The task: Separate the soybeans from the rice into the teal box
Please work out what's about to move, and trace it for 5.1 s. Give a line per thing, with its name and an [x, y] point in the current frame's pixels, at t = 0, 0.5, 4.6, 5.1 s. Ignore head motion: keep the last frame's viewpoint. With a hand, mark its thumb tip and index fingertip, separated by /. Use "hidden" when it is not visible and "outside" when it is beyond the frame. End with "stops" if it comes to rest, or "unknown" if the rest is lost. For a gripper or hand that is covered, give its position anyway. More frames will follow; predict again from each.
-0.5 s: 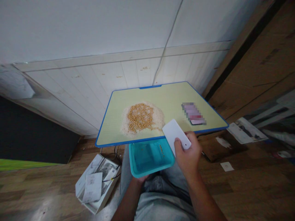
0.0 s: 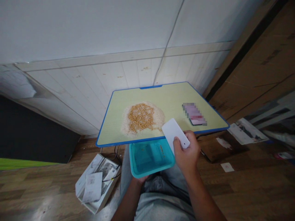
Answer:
white plastic scraper card: [175, 134] [170, 135] [158, 133] [158, 133]
right hand: [175, 138]/[178, 141] [171, 138]/[175, 142] [160, 138]/[162, 141] [160, 137]/[161, 140]

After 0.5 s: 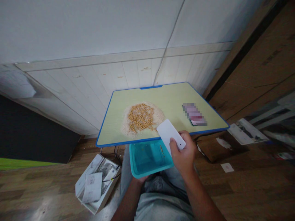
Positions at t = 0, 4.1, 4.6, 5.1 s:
white plastic scraper card: [170, 135] [159, 133] [158, 133] [159, 136]
right hand: [172, 138]/[175, 142] [160, 138]/[162, 141] [160, 137]/[162, 141] [162, 140]/[163, 144]

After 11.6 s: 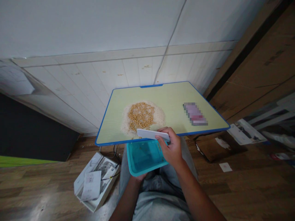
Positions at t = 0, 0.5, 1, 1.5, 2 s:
white plastic scraper card: [153, 134] [152, 135] [151, 135] [142, 135] [155, 131]
teal plastic box: hidden [147, 155] [146, 155] [139, 154] [142, 154]
right hand: [155, 134]/[156, 137] [154, 134]/[155, 136] [153, 135]/[154, 137] [145, 136]/[145, 138] [159, 132]/[161, 135]

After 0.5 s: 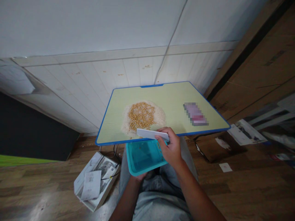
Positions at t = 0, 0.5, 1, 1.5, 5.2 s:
white plastic scraper card: [152, 134] [151, 135] [143, 135] [156, 131] [162, 123]
teal plastic box: [147, 155] [146, 155] [139, 154] [142, 154] [150, 157]
left hand: [137, 149]/[142, 144] [136, 148]/[143, 145] [130, 149]/[136, 142] [130, 147]/[138, 141] [136, 151]/[142, 148]
right hand: [154, 134]/[155, 136] [153, 135]/[155, 137] [145, 136]/[146, 137] [159, 132]/[162, 135] [164, 125]/[165, 126]

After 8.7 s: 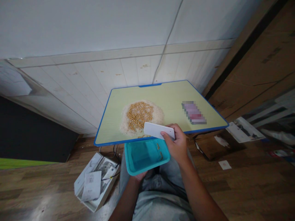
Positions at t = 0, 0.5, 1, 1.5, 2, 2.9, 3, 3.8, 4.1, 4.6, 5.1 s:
white plastic scraper card: [159, 131] [155, 131] [154, 132] [153, 133] [153, 130] [147, 134] [147, 134] [119, 128] [112, 133] [110, 142] [167, 123]
teal plastic box: [147, 155] [145, 154] [145, 154] [145, 154] [146, 154] [145, 155] [145, 155] [131, 152] [127, 153] [121, 155] [148, 152]
left hand: [134, 148]/[140, 143] [131, 148]/[139, 140] [131, 149]/[140, 142] [132, 149]/[140, 143] [133, 148]/[141, 142] [134, 149]/[142, 144] [134, 149]/[141, 144] [122, 149]/[128, 140] [115, 150]/[124, 142] [109, 152]/[117, 143] [132, 148]/[142, 143]
right hand: [161, 132]/[165, 133] [157, 132]/[160, 134] [156, 133]/[160, 134] [155, 133]/[159, 134] [154, 131]/[157, 133] [149, 134]/[151, 136] [149, 134]/[151, 136] [120, 131]/[124, 133] [115, 134]/[118, 136] [112, 141]/[118, 143] [174, 125]/[174, 126]

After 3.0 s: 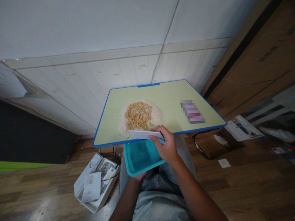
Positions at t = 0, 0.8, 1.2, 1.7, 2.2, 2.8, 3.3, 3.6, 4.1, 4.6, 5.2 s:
white plastic scraper card: [146, 134] [118, 128] [111, 134] [109, 143] [165, 122] [175, 118] [176, 120] [174, 120] [170, 126] [169, 127] [166, 129]
teal plastic box: [144, 155] [130, 153] [126, 153] [120, 156] [147, 152] [157, 152] [156, 154] [156, 154] [156, 154] [155, 153] [156, 151]
left hand: [133, 149]/[141, 144] [121, 149]/[127, 140] [115, 150]/[123, 142] [108, 153]/[116, 144] [131, 148]/[141, 143] [142, 142]/[150, 139] [141, 146]/[154, 145] [143, 145]/[154, 144] [143, 145]/[152, 146] [141, 143]/[153, 143] [142, 142]/[152, 137]
right hand: [147, 135]/[149, 136] [118, 131]/[122, 134] [114, 135]/[116, 137] [110, 142]/[116, 144] [172, 125]/[173, 126] [175, 124]/[181, 126] [172, 125]/[188, 120] [168, 125]/[184, 117] [169, 130]/[178, 119] [170, 132]/[175, 120] [170, 134]/[171, 123]

